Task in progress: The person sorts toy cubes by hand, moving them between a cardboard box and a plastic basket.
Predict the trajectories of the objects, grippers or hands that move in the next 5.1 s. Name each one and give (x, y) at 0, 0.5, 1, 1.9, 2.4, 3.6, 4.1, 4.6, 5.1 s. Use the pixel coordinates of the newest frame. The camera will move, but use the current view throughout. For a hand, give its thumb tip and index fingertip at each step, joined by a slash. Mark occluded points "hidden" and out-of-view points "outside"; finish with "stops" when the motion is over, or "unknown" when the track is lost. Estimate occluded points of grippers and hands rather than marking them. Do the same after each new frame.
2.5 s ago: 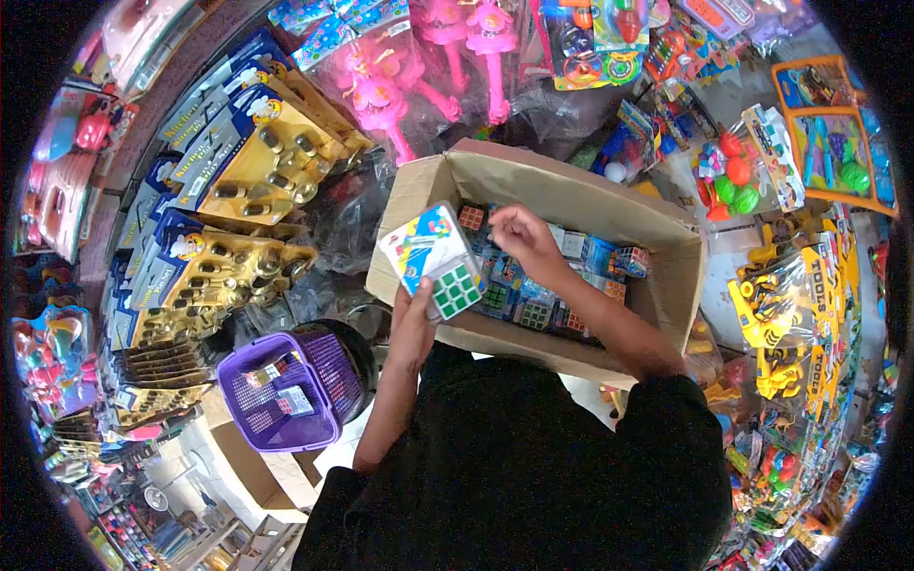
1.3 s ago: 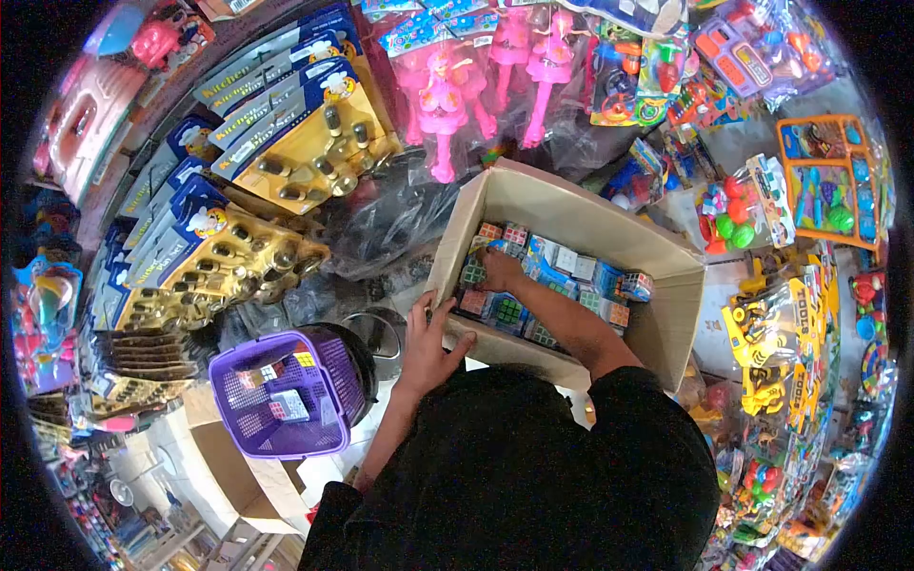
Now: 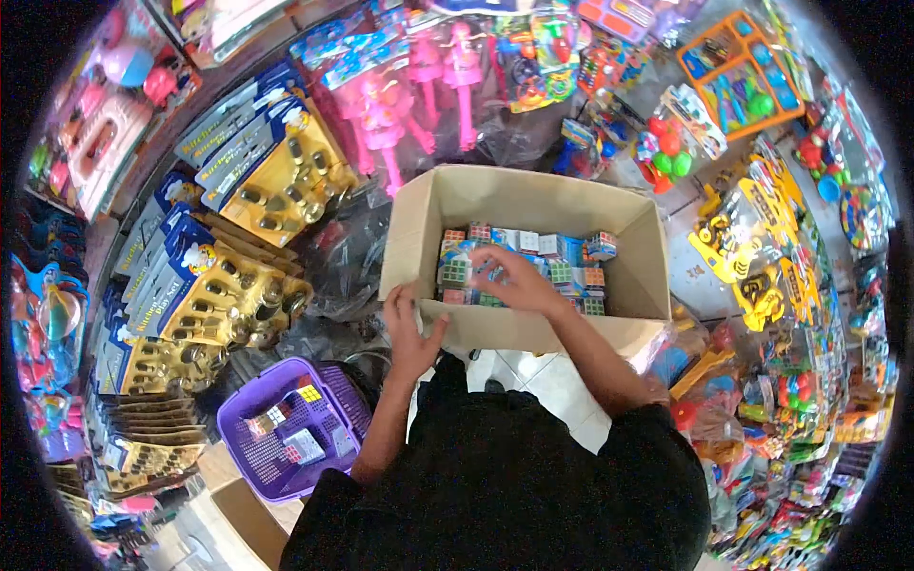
Magic Cube pack, orange face: (303, 447) (303, 447) (303, 447) (303, 447) (303, 447) (285, 441) (276, 440) (270, 435) (287, 428)
Magic Cube pack, red face: hidden hidden hidden (334, 448) (334, 448) (334, 448) (341, 442) (279, 454) (310, 470)
left hand: (443, 319)/(416, 287) (480, 406)/(462, 385) (437, 469)/(430, 467) (286, 521)/(296, 517) (262, 468)/(260, 465) (263, 466)/(266, 464) (242, 466)/(257, 465) (242, 469)/(247, 458) (261, 470)/(264, 456)
right hand: (475, 286)/(475, 262) (517, 435)/(518, 430) (504, 443)/(505, 433) (318, 528)/(323, 529) (305, 445)/(306, 438) (297, 446)/(291, 432) (361, 444)/(350, 430) (296, 449)/(289, 446) (328, 465)/(321, 448)

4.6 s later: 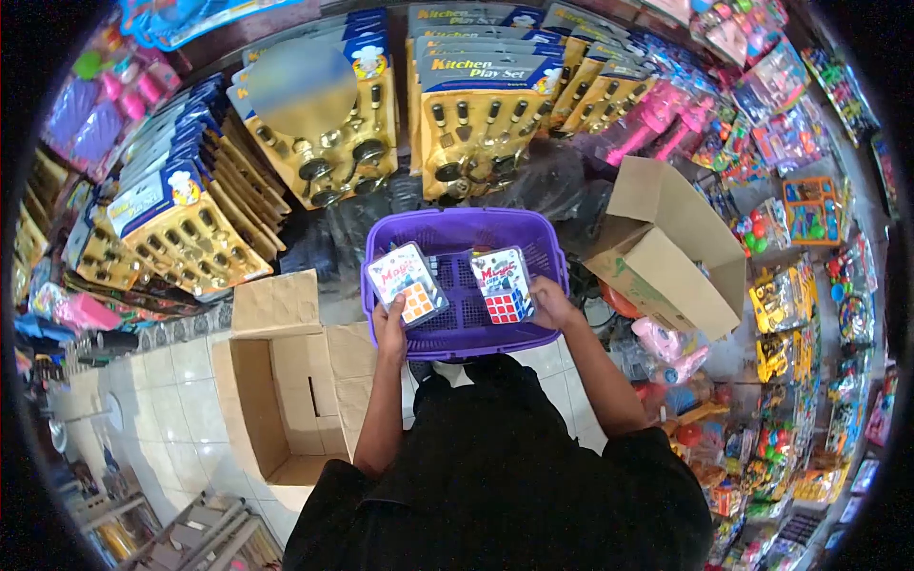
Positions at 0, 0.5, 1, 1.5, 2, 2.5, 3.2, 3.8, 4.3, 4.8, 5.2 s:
Magic Cube pack, orange face: (407, 285) (465, 280) (602, 303) (655, 310) (678, 280) (687, 199) (656, 186) (677, 193) (708, 227) (680, 281) (675, 288)
Magic Cube pack, red face: (503, 285) (565, 304) (673, 337) (694, 356) (722, 287) (722, 209) (654, 232) (648, 242) stops
left hand: (399, 295)/(402, 288) (470, 295)/(470, 284) (627, 317)/(620, 309) (679, 311)/(677, 309) (698, 266)/(699, 273) (696, 182)/(702, 191) (669, 174)/(665, 176) (690, 190)/(684, 188) (713, 228)/(705, 225) (710, 228)/(705, 227) (711, 234)/(706, 235)
right hand: (530, 288)/(503, 286) (590, 304)/(571, 291) (685, 342)/(677, 333) (706, 358)/(699, 349) (731, 292)/(728, 287) (718, 230)/(727, 209) (656, 249)/(659, 232) (686, 223)/(685, 216) (724, 243)/(726, 222) (686, 293)/(682, 274) (683, 297)/(676, 283)

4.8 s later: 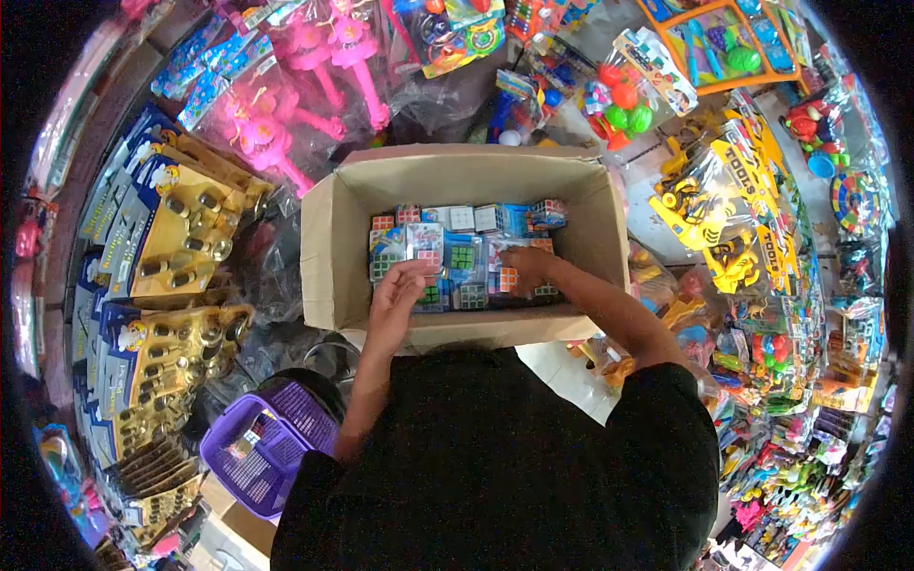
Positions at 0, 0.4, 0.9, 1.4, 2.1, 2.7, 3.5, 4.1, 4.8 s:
bagged white-edged cube: (303, 425) (303, 425) (303, 425) (303, 425) (303, 425) (303, 425) (303, 425) (302, 421) (263, 482)
left hand: (422, 276)/(426, 263) (421, 297)/(424, 288) (469, 355)/(475, 354) (427, 407)/(419, 401) (432, 459)/(430, 454) (407, 503)/(405, 501) (268, 537)/(271, 528) (272, 480)/(270, 472) (272, 488)/(256, 473)
right hand: (516, 293)/(502, 259) (515, 298)/(503, 272) (546, 343)/(529, 316) (486, 386)/(478, 379) (465, 456)/(462, 444) (463, 481)/(458, 468) (287, 520)/(284, 509) (306, 429)/(302, 412) (267, 471)/(269, 461)

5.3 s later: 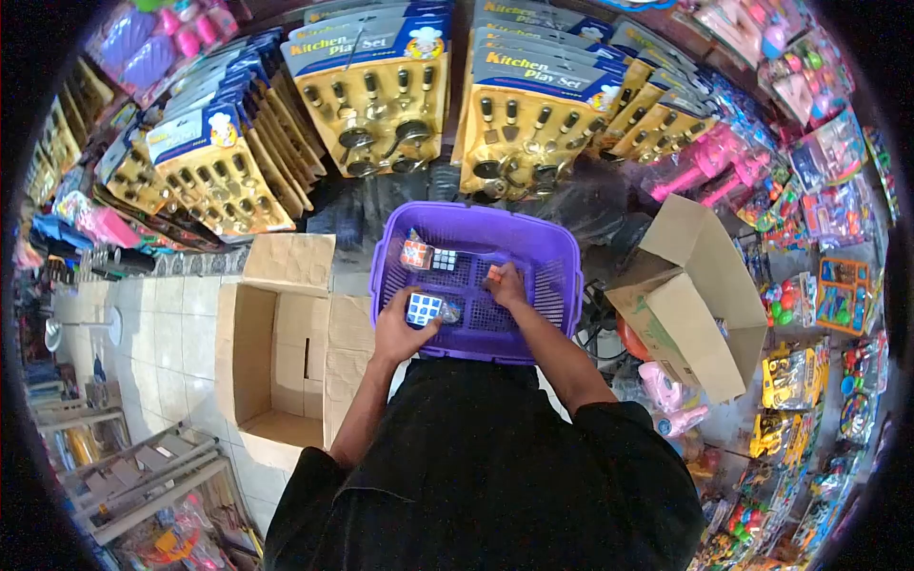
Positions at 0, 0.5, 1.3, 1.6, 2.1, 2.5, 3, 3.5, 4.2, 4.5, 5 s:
bagged white-edged cube: (426, 310) (426, 300) (452, 309) (504, 340) (639, 387) (689, 400) (715, 344) (746, 277) (724, 313) (684, 321) (678, 318)
bagged black-edged cube, yellow face: (496, 273) (478, 297) (494, 319) (551, 342) (660, 393) (679, 426) (710, 383) (754, 332) (713, 340) stops
left hand: (438, 319)/(419, 292) (442, 309)/(415, 279) (452, 315)/(444, 283) (497, 345)/(497, 314) (629, 387)/(629, 363) (683, 397)/(680, 380) (711, 326)/(705, 328) (740, 263)/(736, 265) (724, 309)/(716, 304) (684, 319)/(677, 311) (675, 312)/(672, 312)
right hand: (482, 281)/(501, 273) (483, 288)/(477, 281) (498, 324)/(502, 300) (560, 351)/(565, 325) (668, 401)/(668, 382) (679, 436)/(687, 416) (715, 392)/(713, 374) (761, 339)/(760, 332) (705, 353)/(706, 354) stops

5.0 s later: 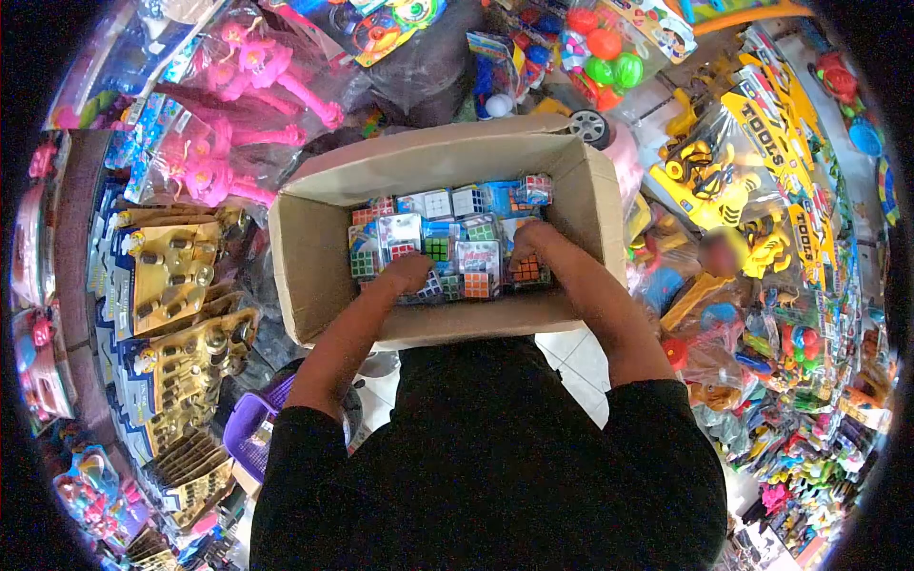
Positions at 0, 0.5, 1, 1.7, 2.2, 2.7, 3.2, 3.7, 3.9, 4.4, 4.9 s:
cube on blue Magic card: (268, 426) (268, 426) (268, 426) (268, 426) (268, 426) (268, 426) (268, 426) (268, 426) (268, 426) (263, 446) (255, 475)
left hand: (420, 279)/(425, 271) (392, 267)/(382, 235) (321, 275)/(285, 252) (357, 396)/(359, 392) (394, 490)/(399, 485) (455, 477)/(457, 477) (289, 518)/(289, 512) (262, 469)/(262, 459) (265, 455)/(261, 442) (275, 457)/(255, 445) (268, 495)/(247, 482)
right hand: (515, 277)/(526, 256) (528, 250)/(528, 214) (581, 241)/(597, 210) (554, 379)/(550, 382) (468, 387)/(470, 380) (402, 434)/(404, 426) (294, 472)/(306, 471) (266, 432)/(254, 415) (271, 422)/(265, 414) (259, 445)/(256, 442) (240, 475)/(238, 471)

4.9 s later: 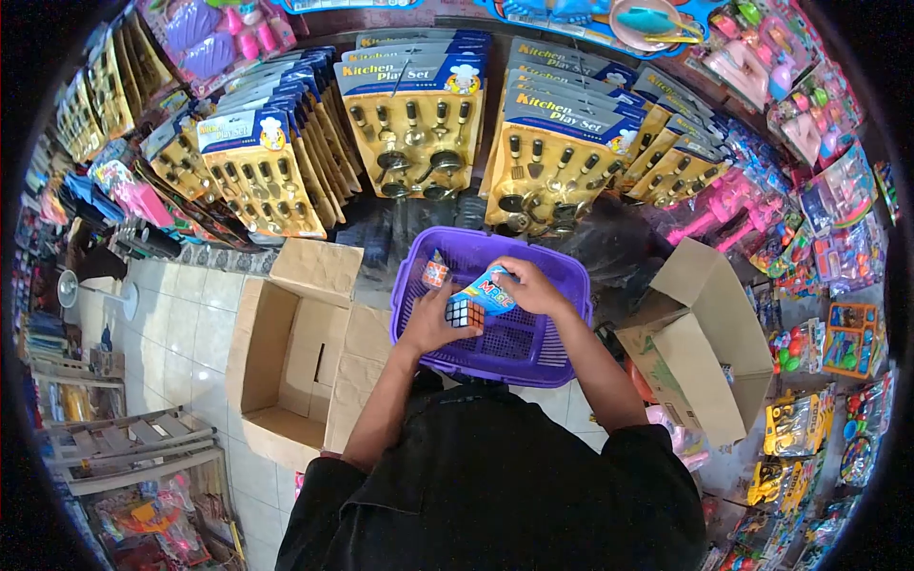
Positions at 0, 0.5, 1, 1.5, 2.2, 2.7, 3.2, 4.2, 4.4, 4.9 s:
cube on blue Magic card: (480, 300) (391, 303) (378, 301) (377, 301) (564, 369) (644, 404) (720, 345) (715, 328) (704, 335) (694, 343)
bag of two small cubes: (436, 273) (436, 273) (434, 275) (438, 271) (613, 406) (662, 455) (706, 414) (723, 362) (723, 363) (733, 371)
left hand: (478, 332)/(459, 290) (374, 313)/(380, 308) (352, 309)/(365, 305) (345, 307)/(363, 302) (557, 374)/(557, 376) (651, 407)/(645, 409) (721, 335)/(720, 333) (731, 328)/(717, 313) (720, 327)/(699, 317) (705, 344)/(690, 328)
right hand: (496, 278)/(492, 273) (455, 291)/(458, 264) (442, 292)/(443, 263) (445, 290)/(449, 262) (614, 418)/(635, 396) (661, 463)/(675, 453) (707, 420)/(718, 412) (720, 367)/(732, 360) (721, 365)/(731, 359) (738, 356)/(740, 350)

